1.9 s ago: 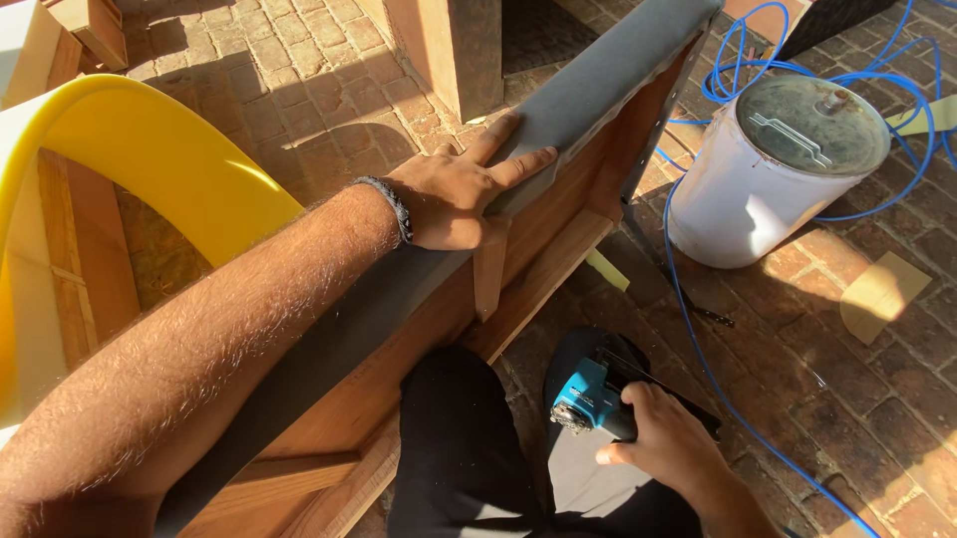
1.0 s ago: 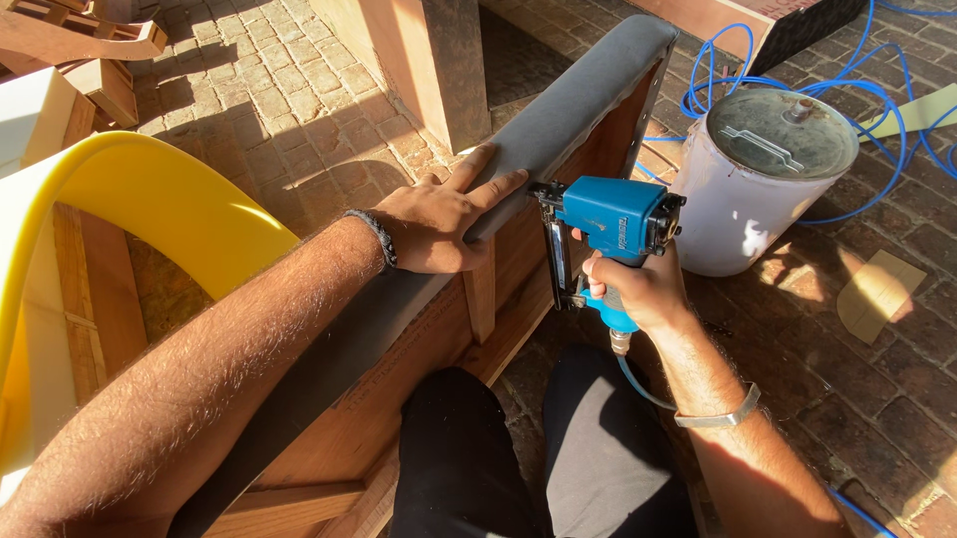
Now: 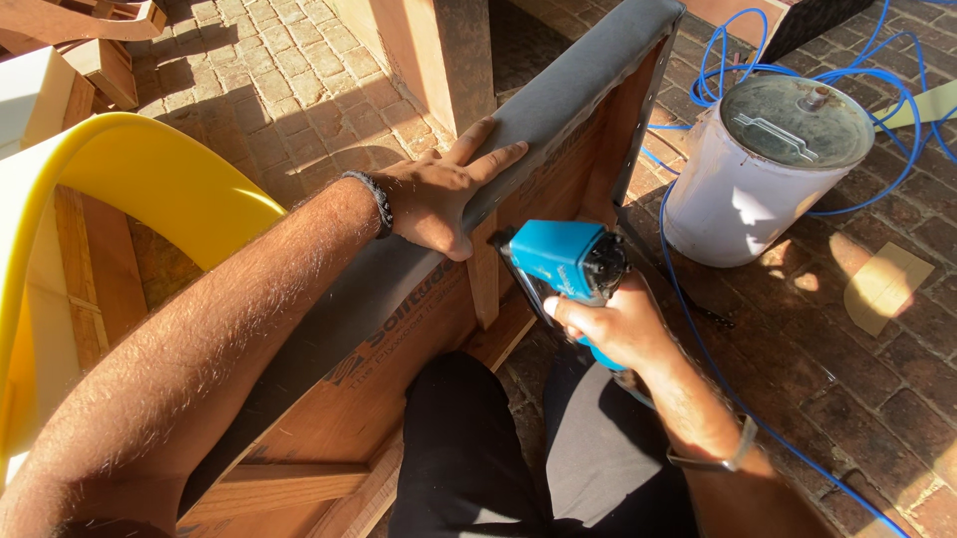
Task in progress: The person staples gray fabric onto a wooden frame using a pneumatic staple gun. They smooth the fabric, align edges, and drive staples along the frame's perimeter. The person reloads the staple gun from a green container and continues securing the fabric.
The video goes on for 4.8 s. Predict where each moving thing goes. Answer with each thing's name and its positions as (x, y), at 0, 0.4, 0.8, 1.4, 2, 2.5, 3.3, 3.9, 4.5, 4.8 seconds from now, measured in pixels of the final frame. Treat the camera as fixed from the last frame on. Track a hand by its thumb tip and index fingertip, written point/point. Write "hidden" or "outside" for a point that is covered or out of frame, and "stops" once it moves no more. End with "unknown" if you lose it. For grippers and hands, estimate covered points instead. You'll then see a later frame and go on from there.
blue pneumatic staple gun: (565, 272) (571, 383) (567, 382) (567, 382) (567, 382) (579, 353) (540, 289) (510, 323) (589, 383) (595, 363)
gray upholstery fabric: (386, 272) (382, 276) (301, 329) (321, 323) (337, 359) (322, 357) (314, 358) (300, 363) (310, 358) (273, 353)
left hand: (454, 257)/(527, 139) (471, 247)/(515, 133) (236, 294)/(292, 296) (317, 264)/(346, 246) (429, 281)/(453, 211) (419, 291)/(458, 216) (406, 306)/(463, 217) (384, 322)/(460, 213) (394, 318)/(459, 206) (245, 320)/(265, 301)
right hand: (553, 305)/(557, 292) (585, 427)/(571, 374) (514, 388)/(500, 358) (410, 288)/(391, 300) (407, 340)/(401, 356) (578, 384)/(590, 344) (527, 325)/(518, 293) (498, 364)/(503, 353) (601, 424)/(588, 362) (544, 401)/(537, 368)

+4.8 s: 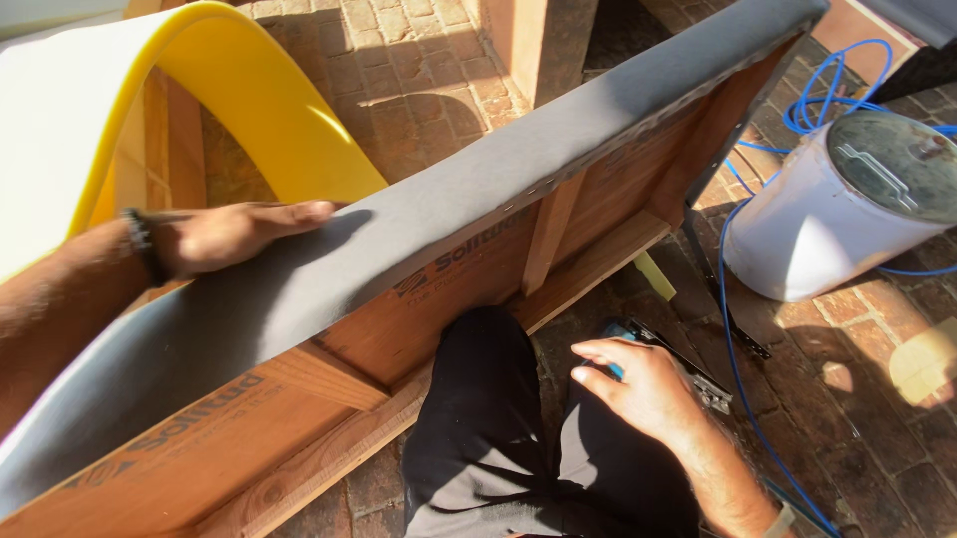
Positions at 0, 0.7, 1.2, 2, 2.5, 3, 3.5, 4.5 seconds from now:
blue pneumatic staple gun: (636, 351) (648, 358) (600, 373) (579, 362) (579, 362) (587, 364) (579, 310) (469, 364)
gray upholstery fabric: (336, 262) (333, 278) (331, 273) (331, 267) (388, 282) (401, 262) (400, 266) (389, 265)
left hand: (324, 222)/(337, 213) (226, 261)/(259, 249) (273, 240)/(290, 235) (293, 229)/(322, 247) (405, 256)/(435, 185) (398, 296)/(467, 225) (374, 304)/(468, 226) (356, 309)/(468, 218)
right hand: (576, 374)/(575, 342) (635, 391)/(663, 347) (606, 417)/(607, 361) (362, 271)/(358, 323) (366, 308)/(354, 349) (567, 397)/(597, 354) (571, 350)/(583, 332) (460, 376)/(471, 379)

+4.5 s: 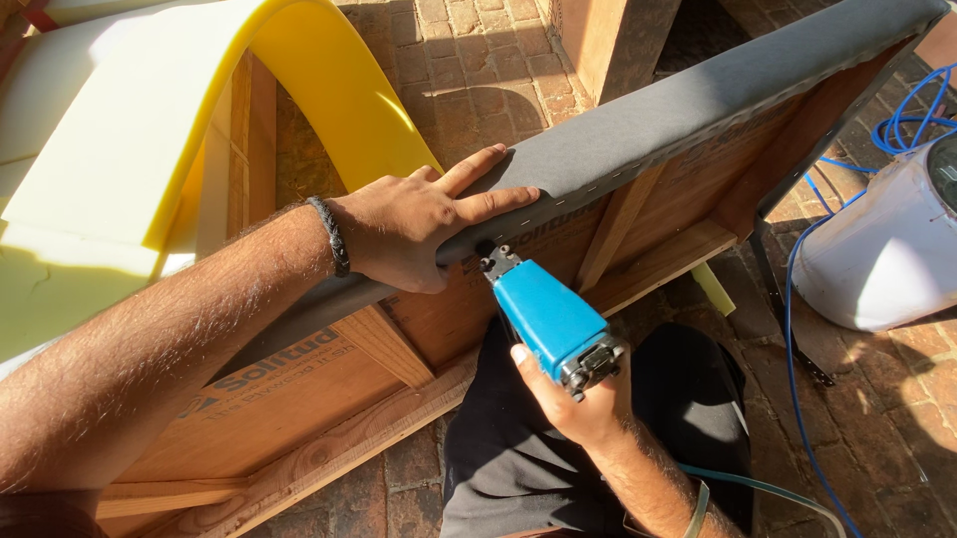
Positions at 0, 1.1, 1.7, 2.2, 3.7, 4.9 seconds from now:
blue pneumatic staple gun: (550, 321) (679, 299) (633, 270) (578, 300) (463, 505) (394, 501)
gray upholstery fabric: (464, 232) (490, 194) (380, 220) (360, 221) (314, 275) (316, 261)
left hand: (427, 272)/(546, 193) (487, 228)/(459, 144) (545, 124)/(507, 142) (606, 83)/(562, 106) (284, 291)/(232, 282) (285, 270)/(240, 258)
right hand: (519, 350)/(529, 355) (678, 354)/(695, 290) (625, 326)/(621, 296) (588, 339)/(572, 302) outside/(505, 461) (446, 521)/(441, 459)

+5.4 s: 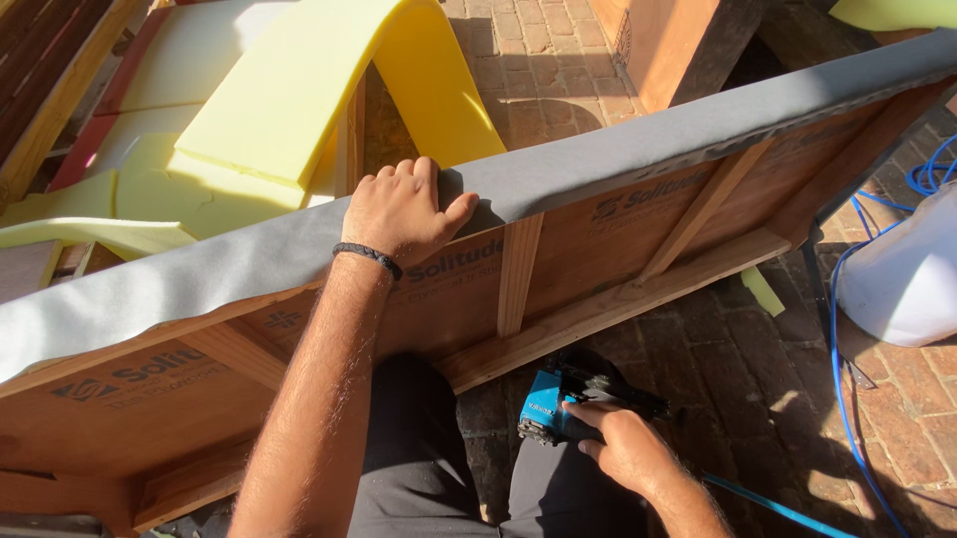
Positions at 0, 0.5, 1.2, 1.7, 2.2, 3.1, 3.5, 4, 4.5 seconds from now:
blue pneumatic staple gun: (561, 405) (564, 410) (586, 401) (586, 401) (586, 401) (551, 412) (662, 284) (645, 264) (591, 276)
gray upholstery fabric: (501, 187) (505, 188) (489, 191) (506, 193) (529, 210) (566, 190) (574, 191) (564, 199) (558, 194)
left hand: (476, 195)/(419, 183) (476, 199)/(421, 186) (356, 190)/(336, 183) (510, 158)/(522, 169) (561, 180)/(585, 137) (543, 223)/(609, 178) (533, 231)/(607, 184) (518, 235)/(607, 180) (509, 231)/(608, 178)
right hand: (577, 447)/(564, 402) (580, 453)/(572, 420) (517, 202)/(488, 230) (522, 204)/(494, 226) (515, 225)/(485, 254) (567, 458)/(573, 408) (627, 312)/(632, 307) (609, 290)/(613, 266) (565, 305)/(570, 283)

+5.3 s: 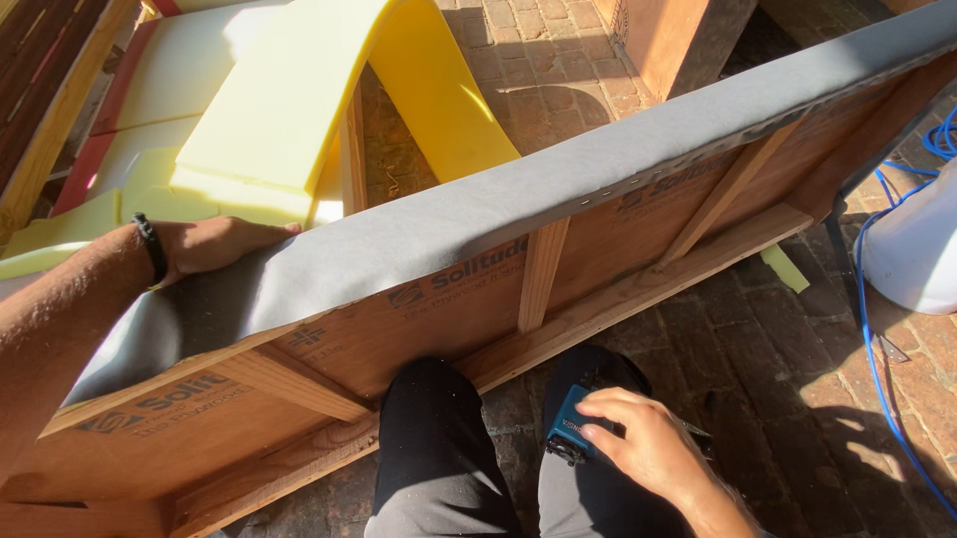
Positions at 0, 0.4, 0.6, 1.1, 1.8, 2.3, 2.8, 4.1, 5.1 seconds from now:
blue pneumatic staple gun: (583, 421) (632, 426) (632, 426) (632, 426) (641, 295) (579, 299) (548, 313) (543, 335) (543, 335)
gray upholstery fabric: (501, 202) (490, 197) (500, 204) (522, 187) (546, 182) (530, 181) (526, 189) (433, 190) (453, 188)
left hand: (295, 222)/(292, 241) (372, 199)/(367, 225) (495, 170)/(520, 152) (492, 253)/(548, 194) (489, 255)/(548, 193) (455, 264)/(545, 195) (451, 278)/(550, 191) (197, 230)/(192, 221) (399, 255)/(444, 200)
right hand: (583, 429)/(578, 403) (478, 222)/(459, 253) (479, 243)/(460, 270) (545, 409)/(562, 394) (602, 314)/(610, 297) (551, 327)/(550, 301) (533, 342)/(542, 334) (356, 237)/(323, 275) (413, 352)/(419, 348)

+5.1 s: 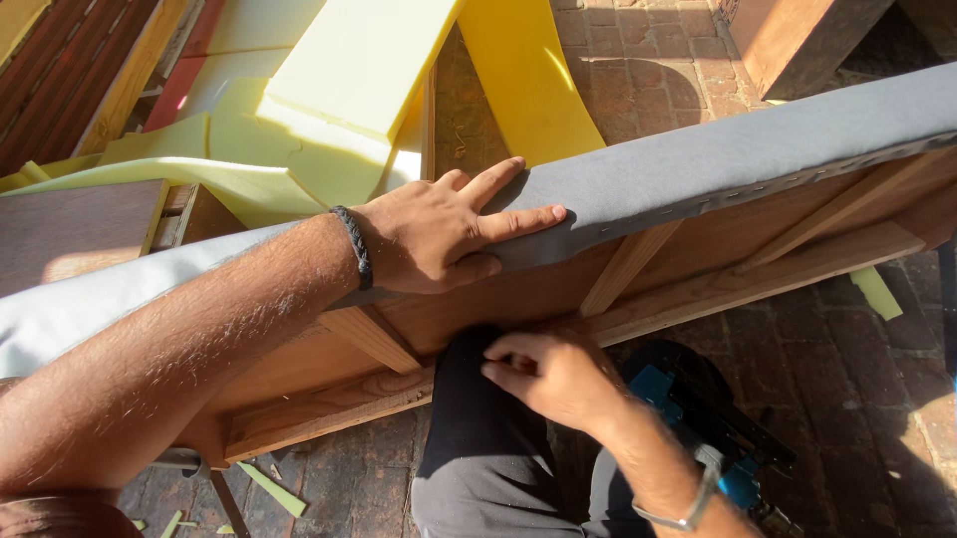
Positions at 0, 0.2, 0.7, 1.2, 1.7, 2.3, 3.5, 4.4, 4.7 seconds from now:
blue pneumatic staple gun: (676, 411) (652, 406) (666, 352) (600, 343) (535, 357) (676, 401) (648, 418) stops
gray upholstery fabric: (583, 202) (602, 195) (623, 194) (621, 193) (610, 191) (636, 189) (602, 190) (538, 188) (531, 192)
left hand: (501, 268)/(567, 214) (489, 274)/(568, 219) (470, 276)/(567, 218) (452, 282)/(564, 218) (451, 283)/(569, 213) (510, 269)/(559, 162) (512, 255)/(498, 161) (266, 194)/(273, 211) (284, 197)/(286, 184)
right hand: (493, 371)/(497, 364) (635, 457)/(671, 380) (630, 386)/(641, 378) (565, 362)/(575, 372) (522, 367)/(538, 354) (660, 439)/(676, 384) (711, 222)/(717, 200) (342, 274)/(337, 208) (339, 277)/(312, 311)

